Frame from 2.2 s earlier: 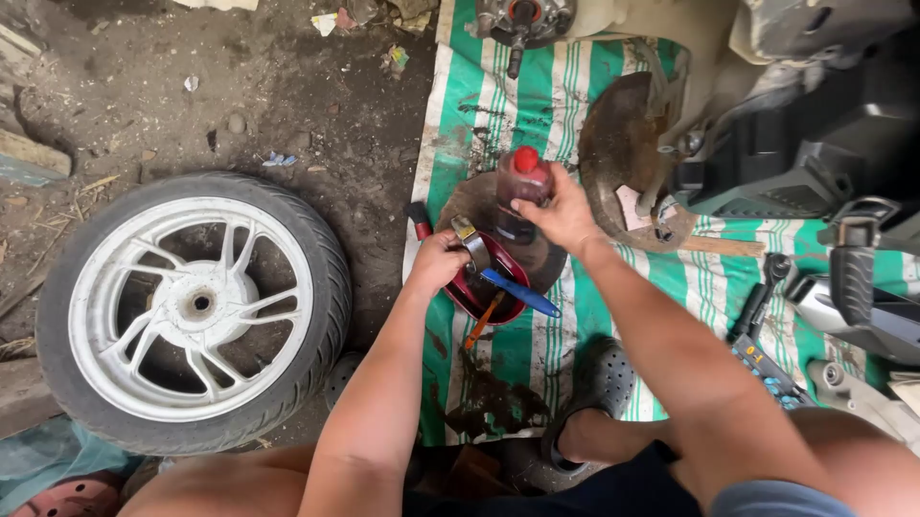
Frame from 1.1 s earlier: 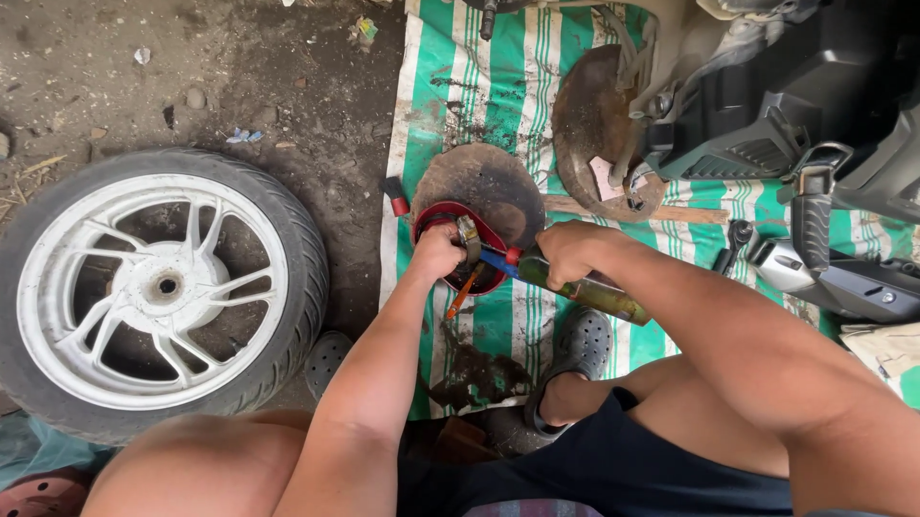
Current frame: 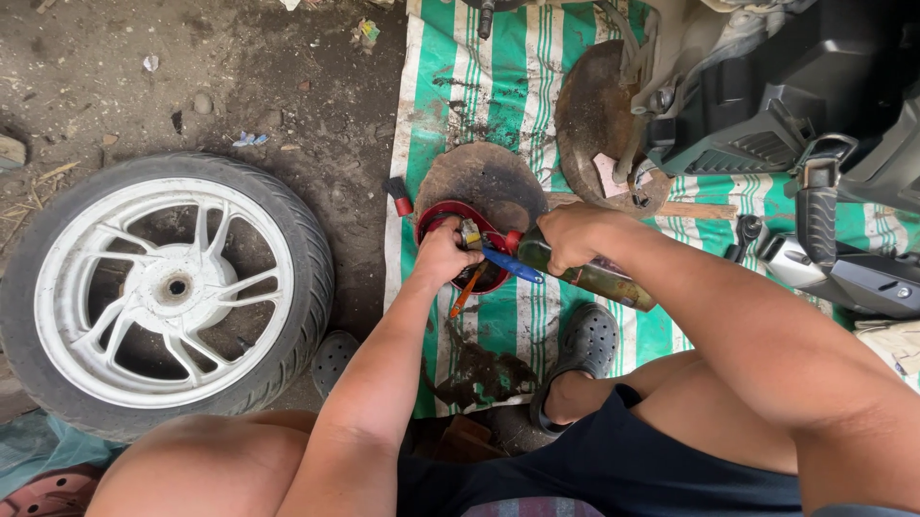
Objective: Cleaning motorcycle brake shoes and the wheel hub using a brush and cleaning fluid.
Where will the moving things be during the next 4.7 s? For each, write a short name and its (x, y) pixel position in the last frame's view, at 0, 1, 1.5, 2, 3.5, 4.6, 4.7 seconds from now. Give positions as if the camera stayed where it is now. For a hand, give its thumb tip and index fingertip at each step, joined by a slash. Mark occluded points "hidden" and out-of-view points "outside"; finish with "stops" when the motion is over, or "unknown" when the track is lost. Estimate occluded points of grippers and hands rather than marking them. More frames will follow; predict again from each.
left hand: (482, 259)/(461, 225) (463, 209)/(442, 202) (466, 214)/(441, 206) (474, 217)/(442, 203) (484, 230)/(455, 197) (469, 234)/(459, 219) (462, 231)/(460, 224)
right hand: (551, 274)/(554, 239) (558, 290)/(559, 263) (553, 278)/(551, 245) (553, 289)/(555, 256) (549, 292)/(551, 257) (553, 285)/(553, 248) (552, 282)/(551, 243)

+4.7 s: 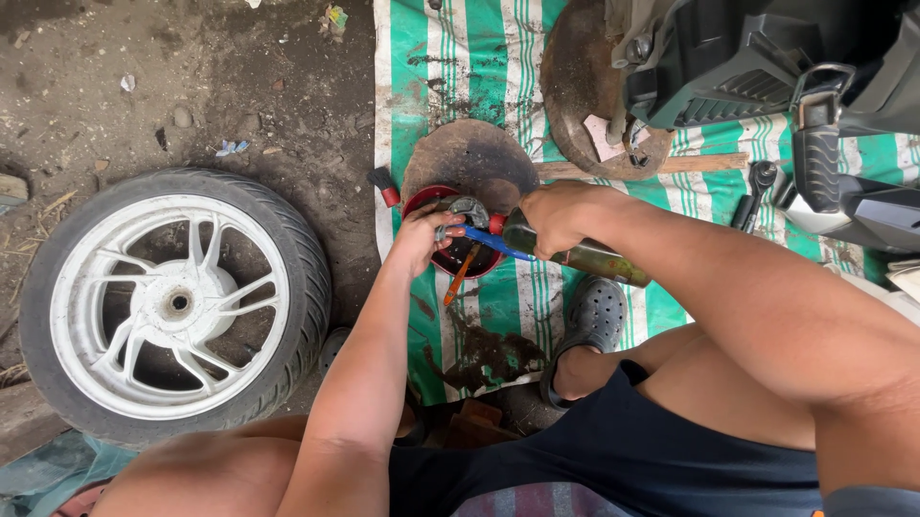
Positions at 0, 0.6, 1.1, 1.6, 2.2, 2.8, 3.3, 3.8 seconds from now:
plastic bottle with red cap: (572, 250) (582, 241) (576, 254) (566, 229) (493, 177) stops
curved metal brake shoe: (464, 215) (462, 214) (460, 216) (455, 228) (438, 228) (437, 243) (436, 222) (465, 227)
left hand: (449, 214)/(448, 206) (440, 214)/(442, 204) (439, 244)/(452, 201) (443, 243)/(453, 205) (441, 236)/(438, 215) (435, 239)/(430, 222) (423, 238)/(418, 223) (411, 248)/(417, 233)
right hand: (540, 257)/(538, 216) (547, 247)/(557, 216) (540, 262)/(539, 227) (553, 236)/(537, 199) (496, 188)/(509, 154) (519, 208)/(537, 159) (605, 387)/(581, 331) (642, 410)/(624, 356)

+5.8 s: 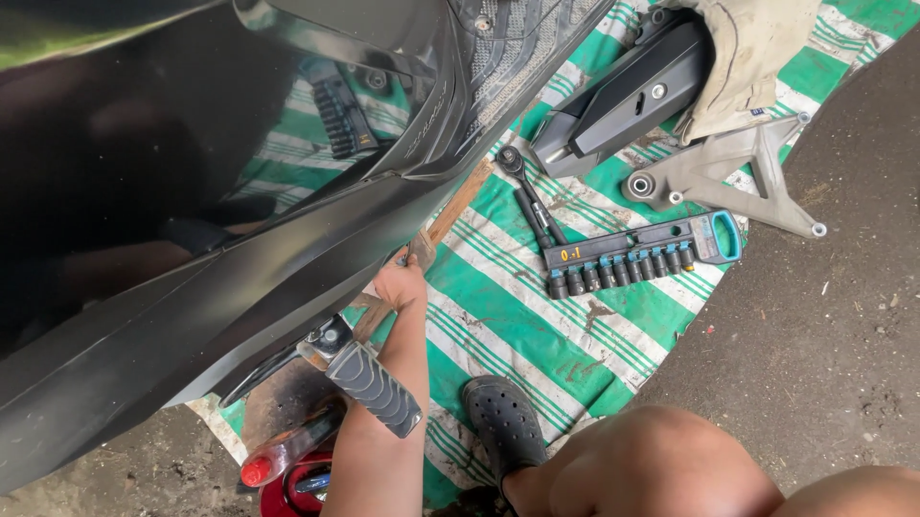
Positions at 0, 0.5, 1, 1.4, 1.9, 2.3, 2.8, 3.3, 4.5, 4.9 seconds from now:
curved metal brake shoe: (421, 253) (415, 246) (402, 248) stops
left hand: (413, 252)/(406, 249) (412, 258)/(407, 254) (436, 333)/(430, 327) (313, 459)/(315, 440) outside outside/(272, 494) outside/(256, 510) outside/(244, 506) (276, 464)/(276, 462) (310, 471)/(356, 456)

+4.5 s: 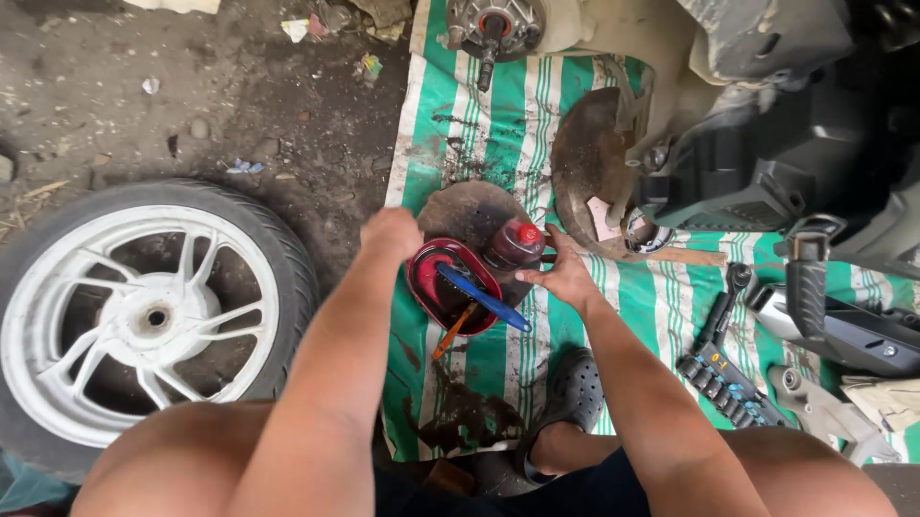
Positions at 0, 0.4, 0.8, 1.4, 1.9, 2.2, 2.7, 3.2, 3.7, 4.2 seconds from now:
plastic bottle with red cap: (516, 244) (516, 244) (516, 244) (551, 225) (659, 284) (658, 285) (642, 298) stops
red oval plastic tub: (454, 287) (454, 287) (463, 283) (469, 281) (466, 274) (466, 279) (462, 286) (457, 235) (449, 206) (456, 199)
round wooden slab: (476, 244) (476, 244) (488, 245) (493, 247) (493, 247) (493, 247) (493, 247) (478, 204) (472, 181) (475, 175)
left hand: (412, 232)/(401, 234) (402, 265)/(411, 301) (441, 288)/(436, 305) (449, 286)/(439, 306) (444, 279)/(434, 299) (442, 282)/(434, 302) (444, 291)/(431, 301) (440, 258)/(430, 256) (434, 221)/(428, 227) (441, 221)/(434, 227)
right hand: (513, 277)/(547, 228) (539, 296)/(559, 270) (532, 301)/(567, 270) (534, 256)/(560, 230) (652, 291)/(681, 288) (644, 291)/(689, 290) (566, 314)/(568, 330) (525, 234)/(526, 251) (529, 218)/(524, 224) (534, 214)/(527, 215)

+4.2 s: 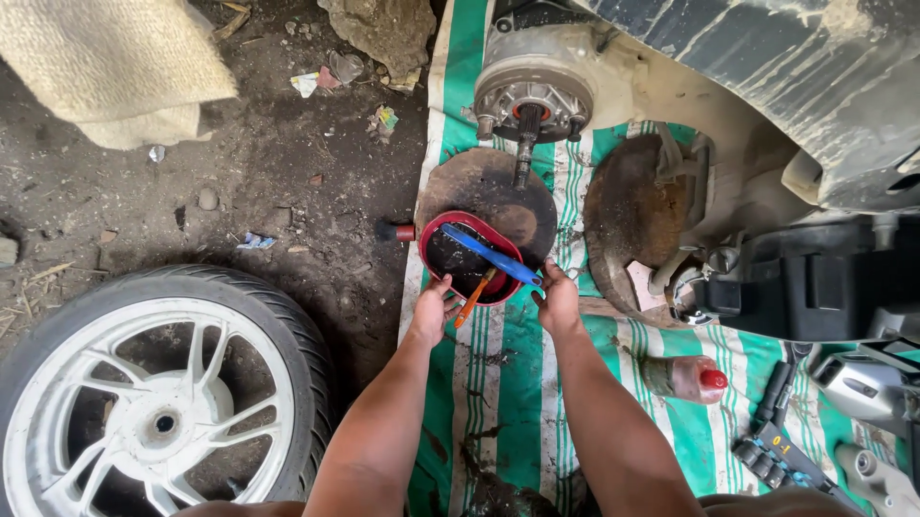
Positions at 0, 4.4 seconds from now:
left hand: (450, 271)/(439, 270) (451, 387)/(444, 383)
right hand: (552, 259)/(544, 258) outside/(390, 502)

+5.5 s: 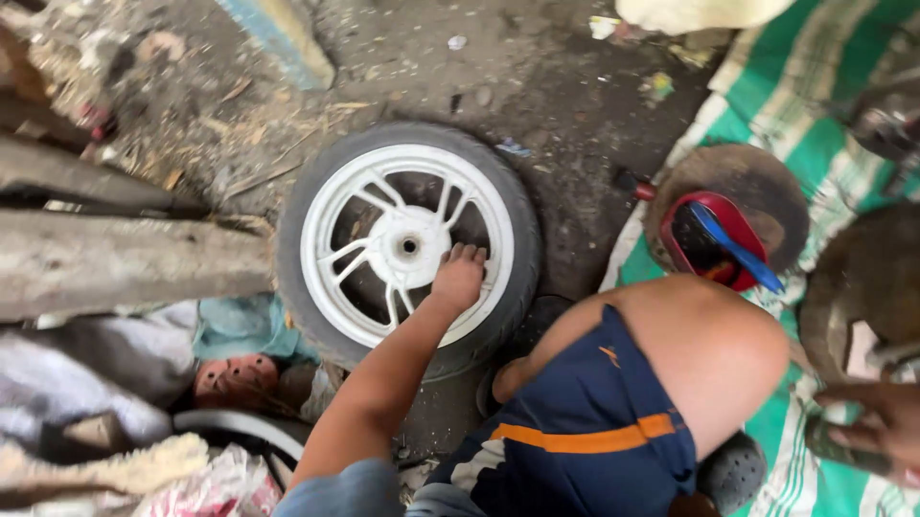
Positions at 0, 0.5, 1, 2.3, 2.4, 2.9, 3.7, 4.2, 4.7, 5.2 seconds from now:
orange-handled paintbrush: (717, 271) (717, 271) (717, 271) (717, 271) (717, 271) (717, 271) (717, 271) (717, 271) (717, 271) (692, 307)
white motorcycle wheel with tire: (408, 247) (408, 236) (388, 213) (386, 183) stops
left hand: (478, 269)/(478, 252) (474, 267)/(478, 253) (460, 213)/(459, 195) (507, 221)/(508, 202) (549, 187)/(557, 158) (709, 223)/(709, 199) (679, 213)/(677, 190) (668, 228)/(667, 210) (646, 250)/(648, 234) (622, 253)/(623, 237)

